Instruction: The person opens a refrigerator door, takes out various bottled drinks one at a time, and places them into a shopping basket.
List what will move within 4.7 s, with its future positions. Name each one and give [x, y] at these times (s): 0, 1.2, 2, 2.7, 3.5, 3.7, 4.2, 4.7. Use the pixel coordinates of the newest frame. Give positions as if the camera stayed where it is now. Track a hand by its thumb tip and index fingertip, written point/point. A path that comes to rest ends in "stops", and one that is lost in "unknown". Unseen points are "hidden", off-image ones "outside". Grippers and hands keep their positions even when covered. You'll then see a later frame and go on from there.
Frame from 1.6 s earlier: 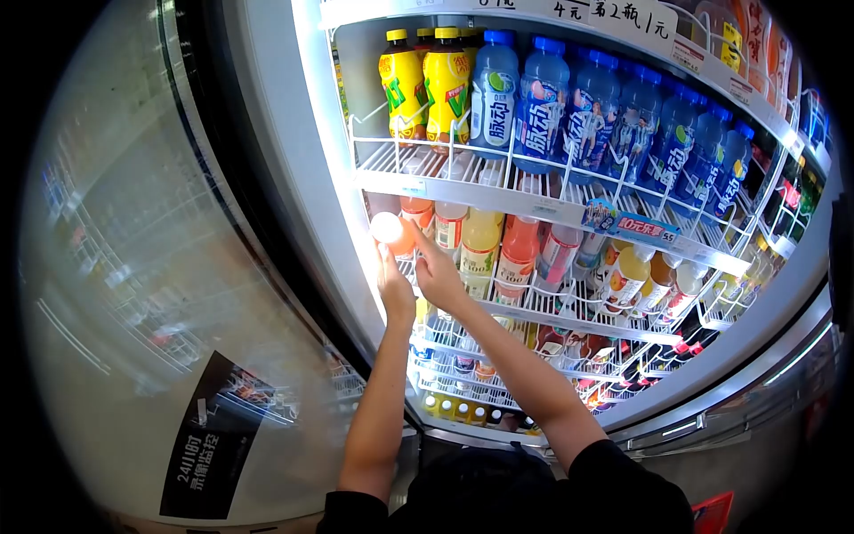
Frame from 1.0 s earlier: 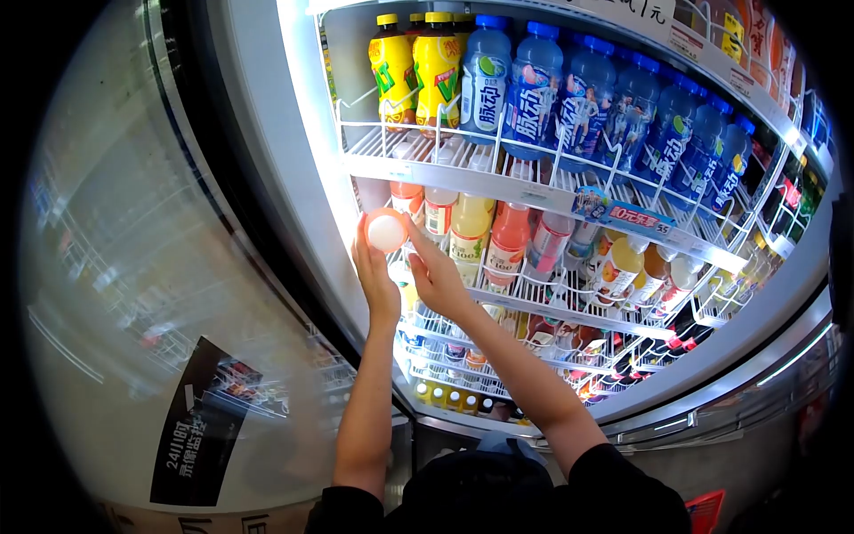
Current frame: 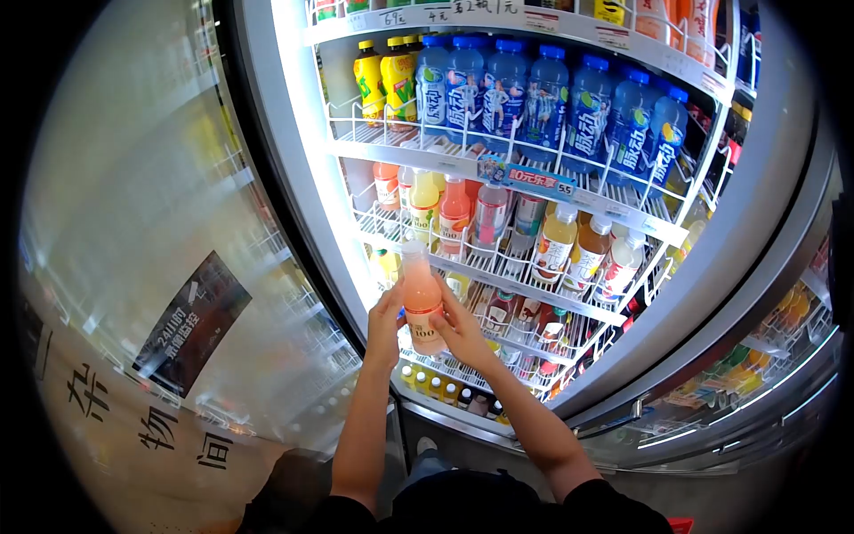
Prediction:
peach-colored C100 drink bottle: [423, 304] [500, 429] [535, 518] outside outside outside outside outside
left hand: [400, 291]/[403, 279] [491, 470]/[490, 423] outside/[531, 514] outside outside outside outside outside
right hand: [432, 318]/[439, 277] [512, 451]/[524, 428] outside/[559, 522] outside outside outside outside outside

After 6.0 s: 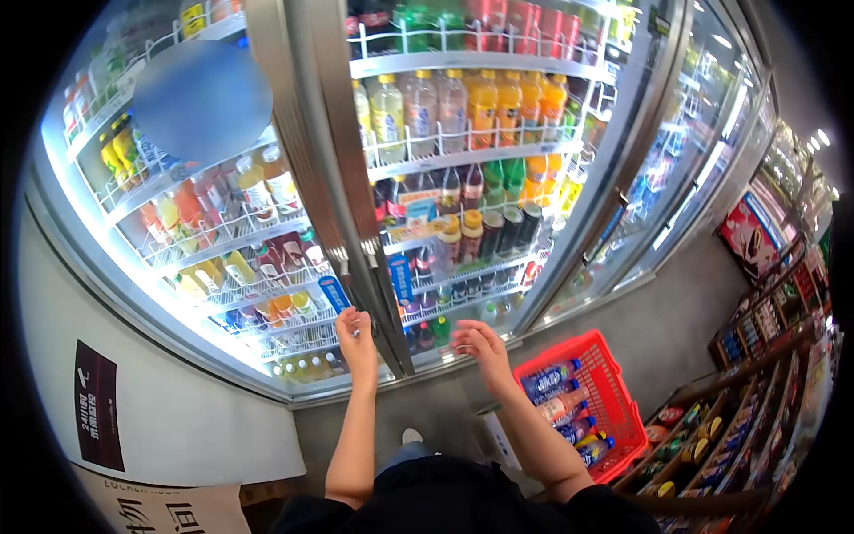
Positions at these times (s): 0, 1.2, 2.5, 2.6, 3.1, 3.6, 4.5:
glass refrigerator door: [220, 220] [199, 224] [124, 414] [114, 398] [90, 428] [75, 369] [75, 369]
left hand: [362, 315]/[355, 309] [344, 275]/[347, 301] [310, 440]/[326, 439] [290, 435]/[309, 433] [254, 481]/[267, 479] [183, 497]/[189, 493] [173, 390]/[182, 391]
right hand: [473, 332]/[460, 323] [449, 350]/[424, 350] [428, 449]/[391, 450] [422, 442]/[386, 441] [339, 451]/[316, 449] [269, 429]/[255, 434] [213, 351]/[207, 362]

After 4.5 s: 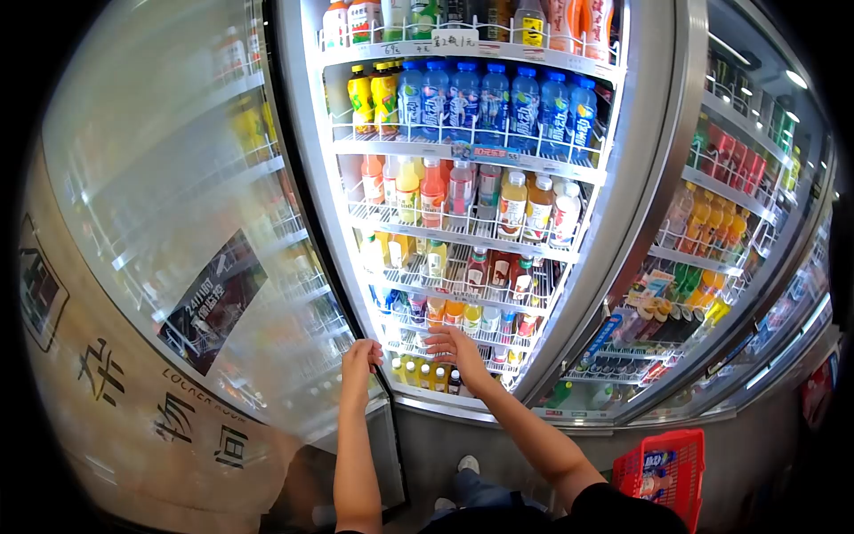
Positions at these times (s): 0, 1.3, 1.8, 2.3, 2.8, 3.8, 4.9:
pale yellow C100 drink bottle: [408, 190] [408, 190] [408, 182] [406, 188] [402, 185] [436, 242] [507, 306]
left hand: [366, 341]/[377, 346] [382, 200]/[393, 200] [383, 168]/[395, 173] [388, 178]/[398, 177] [385, 185]/[390, 174] [429, 248]/[418, 238] [490, 320]/[488, 300]
right hand: [452, 327]/[431, 332] [446, 204]/[433, 204] [409, 194]/[416, 186] [415, 202]/[418, 188] [421, 205]/[413, 184] [461, 260]/[454, 231] [515, 339]/[530, 300]

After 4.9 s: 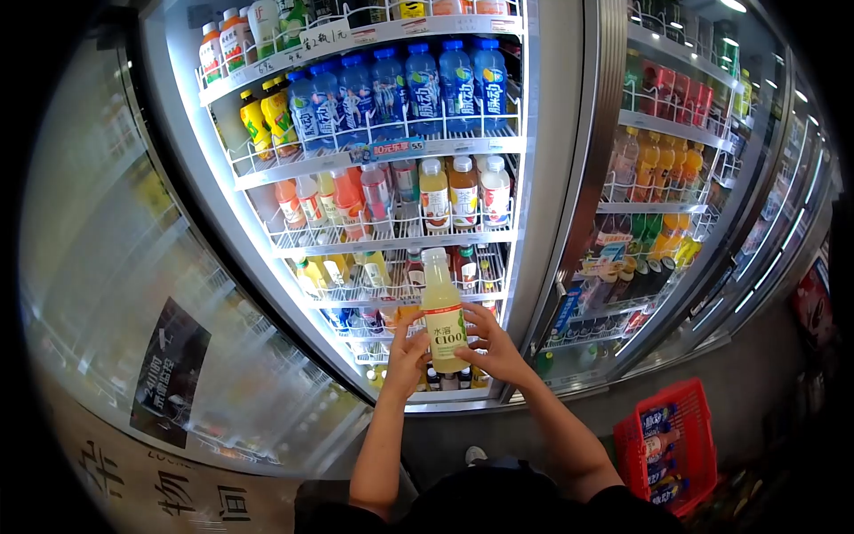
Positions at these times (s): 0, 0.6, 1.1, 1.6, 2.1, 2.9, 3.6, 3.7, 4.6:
pale yellow C100 drink bottle: [443, 315] [520, 403] [613, 419] [679, 444] [687, 458] [656, 466] stops
left hand: [426, 336]/[420, 314] [501, 418]/[501, 391] [602, 433]/[604, 408] [677, 460]/[679, 432] [692, 467]/[694, 452] [659, 469]/[658, 465] [671, 464]/[671, 458] [677, 459]/[677, 453] [580, 387]/[579, 377]
right hand: [456, 354]/[464, 306] [524, 445]/[545, 402] [617, 459]/[640, 420] [684, 470]/[701, 444] [692, 475]/[702, 461] [661, 468]/[666, 467] [662, 475]/[665, 473] [670, 475]/[673, 473] [635, 379]/[627, 369]

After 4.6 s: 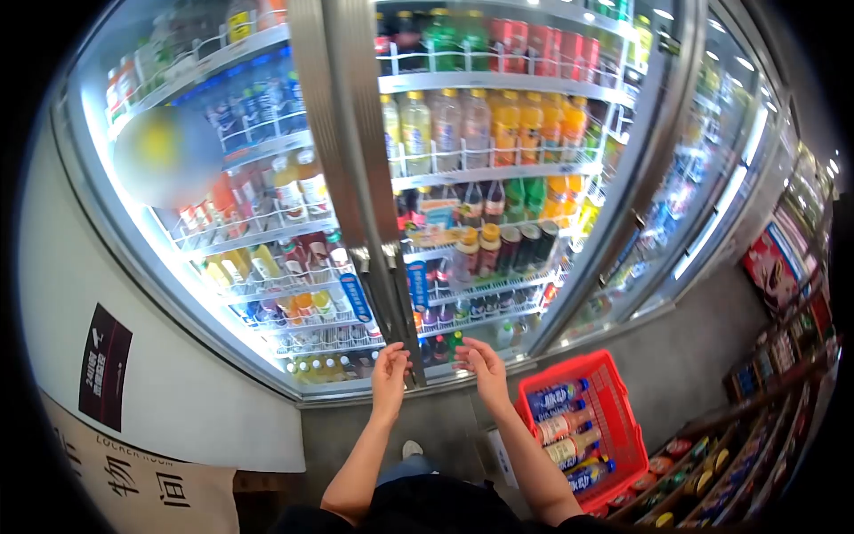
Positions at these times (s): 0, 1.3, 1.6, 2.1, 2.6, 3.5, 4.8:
glass refrigerator door: [240, 214] [218, 205] [213, 202] [190, 246] [145, 362] [66, 370] [75, 332]
left hand: [405, 357]/[407, 347] [355, 258]/[356, 289] [355, 268]/[355, 300] [339, 351]/[344, 383] [274, 488]/[275, 492] [231, 394]/[237, 387] [198, 290]/[205, 286]
right hand: [473, 349]/[465, 338] [395, 335]/[388, 327] [409, 352]/[402, 343] [402, 393]/[392, 382] [342, 464]/[328, 452] [295, 499]/[276, 486] [243, 297]/[238, 296]

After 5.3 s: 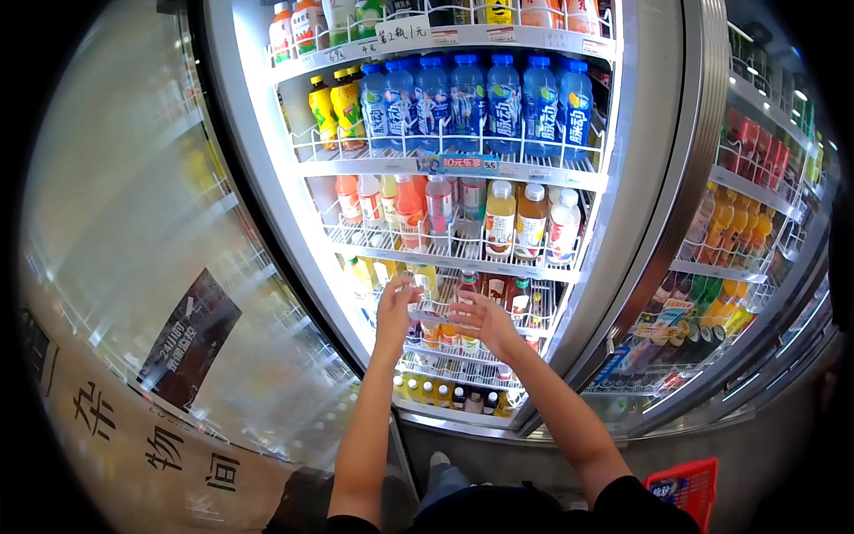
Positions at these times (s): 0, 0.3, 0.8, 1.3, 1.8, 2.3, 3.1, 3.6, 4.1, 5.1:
red-orange C100 drink bottle: [411, 210] [411, 210] [408, 209] [411, 212] [406, 215] [411, 230] [444, 316] [505, 351] [512, 387] [562, 498]
left hand: [408, 289]/[413, 282] [399, 257]/[407, 250] [377, 204]/[387, 202] [381, 201]/[398, 202] [382, 223]/[386, 208] [392, 250]/[387, 220] [436, 335]/[424, 311] [493, 376]/[485, 343] [501, 425]/[495, 381] [540, 529]/[555, 490]
right hand: [479, 297]/[460, 296] [456, 252]/[443, 252] [418, 226]/[421, 207] [411, 228]/[414, 210] [416, 241]/[415, 212] [412, 255]/[422, 226] [460, 338]/[462, 299] [523, 376]/[529, 340] [526, 418]/[539, 382] [562, 529]/[586, 500]

